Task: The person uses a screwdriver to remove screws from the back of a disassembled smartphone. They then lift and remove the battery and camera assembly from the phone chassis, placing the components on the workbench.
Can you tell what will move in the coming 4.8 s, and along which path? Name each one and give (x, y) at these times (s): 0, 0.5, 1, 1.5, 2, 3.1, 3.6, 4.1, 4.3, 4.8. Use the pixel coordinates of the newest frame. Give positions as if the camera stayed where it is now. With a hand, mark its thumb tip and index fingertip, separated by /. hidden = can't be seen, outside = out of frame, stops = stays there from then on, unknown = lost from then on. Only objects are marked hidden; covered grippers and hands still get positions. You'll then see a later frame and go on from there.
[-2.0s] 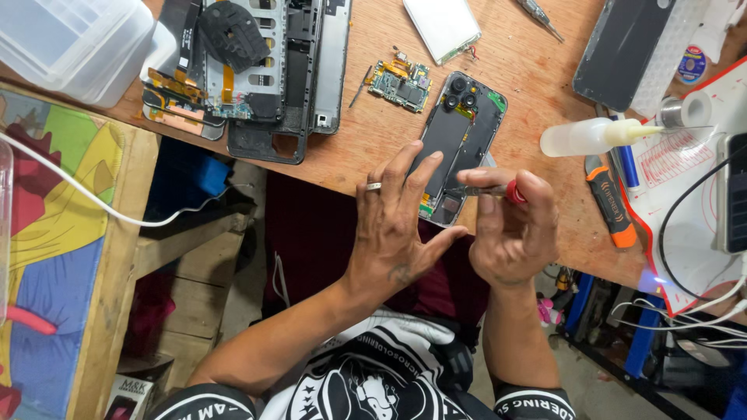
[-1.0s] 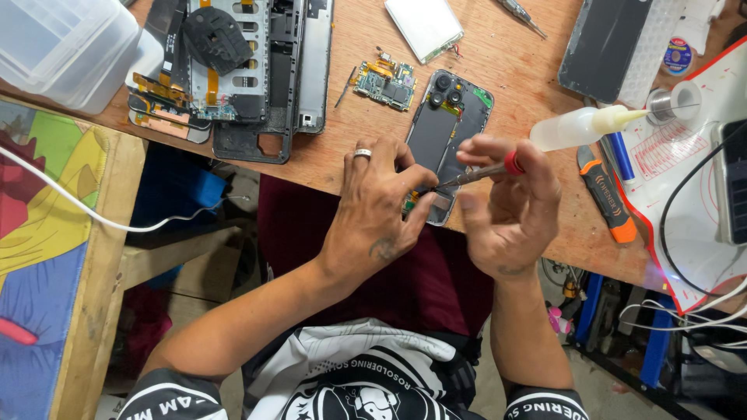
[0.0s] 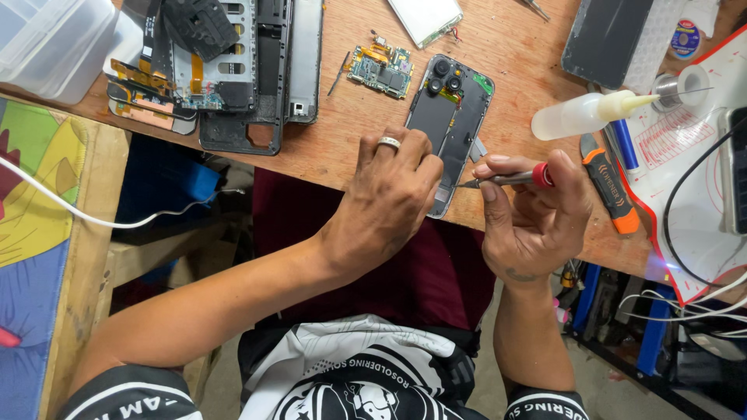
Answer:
red-capped precision screwdriver: (509, 178) (510, 184) (486, 173) (481, 181) (477, 175) (500, 175) (490, 174) (474, 177) (485, 177) (551, 180)
left hand: (434, 181)/(428, 171) (425, 180)/(426, 171) (415, 182)/(432, 167) (411, 181)/(432, 166) (410, 182)/(433, 166) (415, 183)/(435, 169) (416, 183)/(438, 168) (433, 183)/(434, 181) stops
right hand: (485, 184)/(555, 158) (487, 188)/(561, 163) (466, 181)/(532, 150) (458, 184)/(523, 165) (456, 183)/(512, 153) (487, 178)/(555, 155) (474, 180)/(536, 155) (464, 196)/(512, 161) (482, 187)/(528, 152) (555, 179)/(630, 168)

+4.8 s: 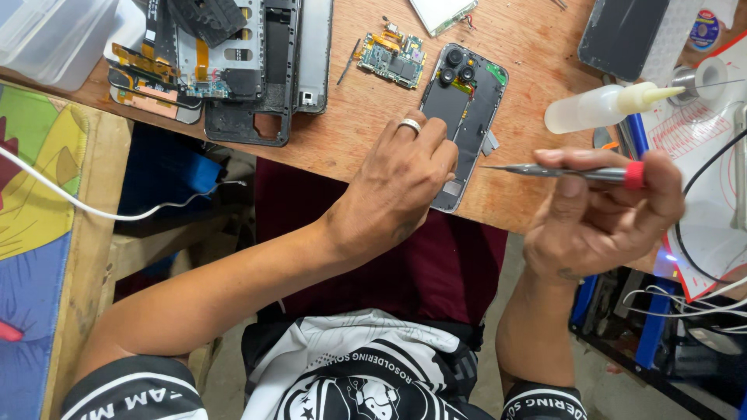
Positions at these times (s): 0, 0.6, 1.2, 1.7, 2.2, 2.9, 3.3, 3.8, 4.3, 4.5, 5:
red-capped precision screwdriver: (566, 173) (607, 182) (537, 181) (532, 182) (530, 180) (520, 175) (519, 170) (528, 171) (524, 173) (545, 173) (570, 177)
left hand: (444, 173)/(440, 166) (506, 149)/(511, 134) (475, 189)/(470, 117) (475, 200)/(474, 122) (477, 204)/(473, 106) (479, 202)/(474, 105) (478, 203)/(478, 122) (475, 208)/(478, 137) (472, 209)/(475, 144) (476, 201)/(476, 146) (463, 175)/(478, 153)
right hand: (570, 171)/(651, 160) (609, 179)/(692, 179) (534, 180)/(599, 167) (526, 182)/(588, 168) (521, 182)/(582, 168) (523, 179)/(563, 156) (518, 192)/(564, 149) (534, 181)/(577, 149) (517, 175)/(573, 152) (544, 175)/(606, 159) (568, 175)/(639, 167)

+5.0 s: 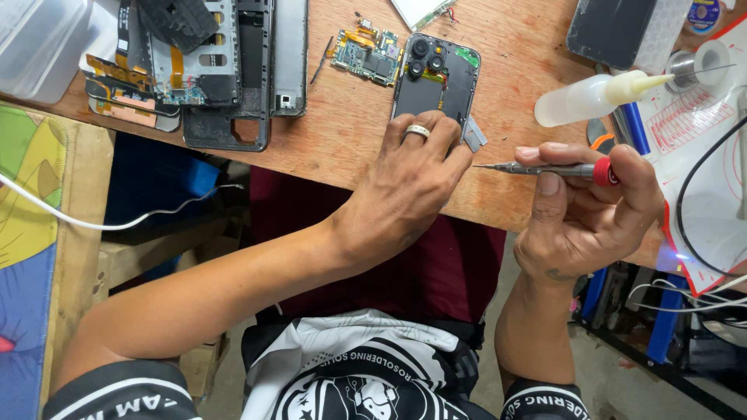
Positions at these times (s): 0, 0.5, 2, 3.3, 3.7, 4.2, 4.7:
red-capped precision screwdriver: (549, 169) (599, 168) (512, 105) (506, 105) (506, 99) (514, 95) (557, 104)
left hand: (442, 171)/(456, 148) (468, 146)/(486, 122) (455, 181)/(440, 104) (463, 183)/(440, 103) (460, 187)/(444, 104) (460, 186)/(444, 103) (465, 125)/(460, 123)
right hand: (547, 168)/(616, 156) (598, 169)/(673, 163) (502, 108)/(553, 79) (499, 109)/(556, 63) (500, 115)/(549, 64) (493, 105)/(565, 61) (552, 107)/(639, 85)

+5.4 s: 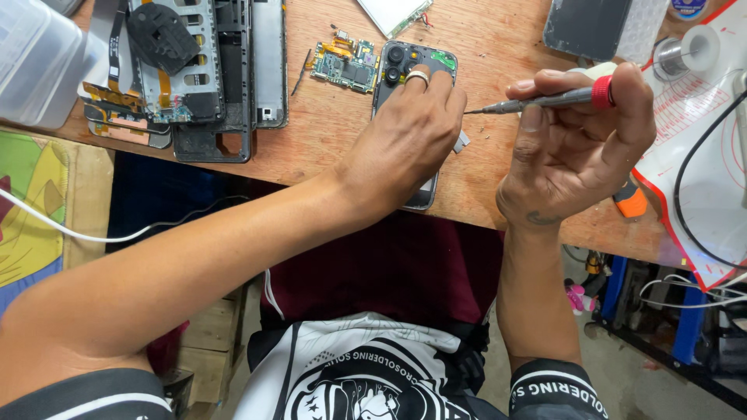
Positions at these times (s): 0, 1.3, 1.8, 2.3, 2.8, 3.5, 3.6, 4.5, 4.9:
red-capped precision screwdriver: (542, 102) (541, 98) (511, 102) (495, 102) (494, 107) (478, 107) (481, 107) (528, 108) (523, 110)
right hand: (539, 106)/(626, 83) (539, 105)/(623, 80) (506, 105)/(573, 75) (483, 108)/(542, 77) (485, 112)/(550, 81) (468, 126)/(524, 78) (461, 128)/(523, 80) (530, 108)/(604, 90) (522, 112)/(591, 92)

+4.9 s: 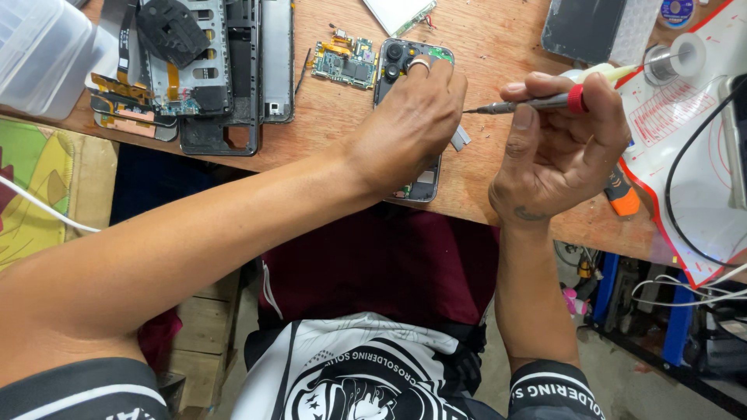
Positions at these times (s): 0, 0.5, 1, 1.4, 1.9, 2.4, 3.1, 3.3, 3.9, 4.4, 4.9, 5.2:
red-capped precision screwdriver: (526, 105) (502, 102) (505, 103) (516, 103) (515, 104) (522, 104) (524, 105) (524, 104) (595, 124) (578, 116) (472, 106) (462, 100)
left hand: (421, 125)/(433, 105) (415, 118)/(439, 91) (428, 120)/(433, 106) (436, 114)/(438, 113) (442, 102)/(440, 107) (431, 125)/(439, 111) (427, 127)/(441, 98) (431, 123)/(440, 99) (471, 135)/(485, 122) (446, 102)/(446, 100) (435, 167)/(422, 100) (434, 166)/(421, 100)
right hand: (526, 108)/(593, 87) (497, 108)/(557, 77) (503, 109)/(564, 86) (512, 108)/(575, 88) (514, 109)/(576, 90) (514, 108)/(577, 87) (515, 108)/(580, 88) (517, 109)/(583, 89) (599, 128)/(712, 137) (582, 120)/(695, 117) (468, 111)/(512, 81) (457, 104)/(502, 70)

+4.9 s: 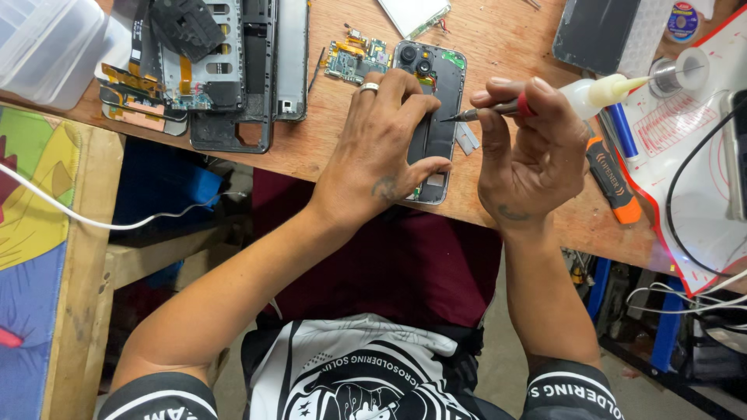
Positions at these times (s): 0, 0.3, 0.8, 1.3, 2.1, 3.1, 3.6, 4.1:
red-capped precision screwdriver: (490, 111) (480, 104) (466, 91) (467, 100) (474, 98) (491, 95) (492, 95) (479, 96)
left hand: (445, 170)/(437, 102) (445, 168)/(436, 101) (444, 168)/(434, 101) (445, 169)/(436, 101) (446, 170)/(437, 101) (441, 152)/(443, 102) stops
right hand: (485, 115)/(533, 88) (474, 108)/(524, 76) (448, 104)/(494, 61) (469, 97)/(493, 66) (455, 125)/(504, 61) (482, 104)/(539, 57) (481, 105)/(539, 54) (460, 117)/(511, 58)

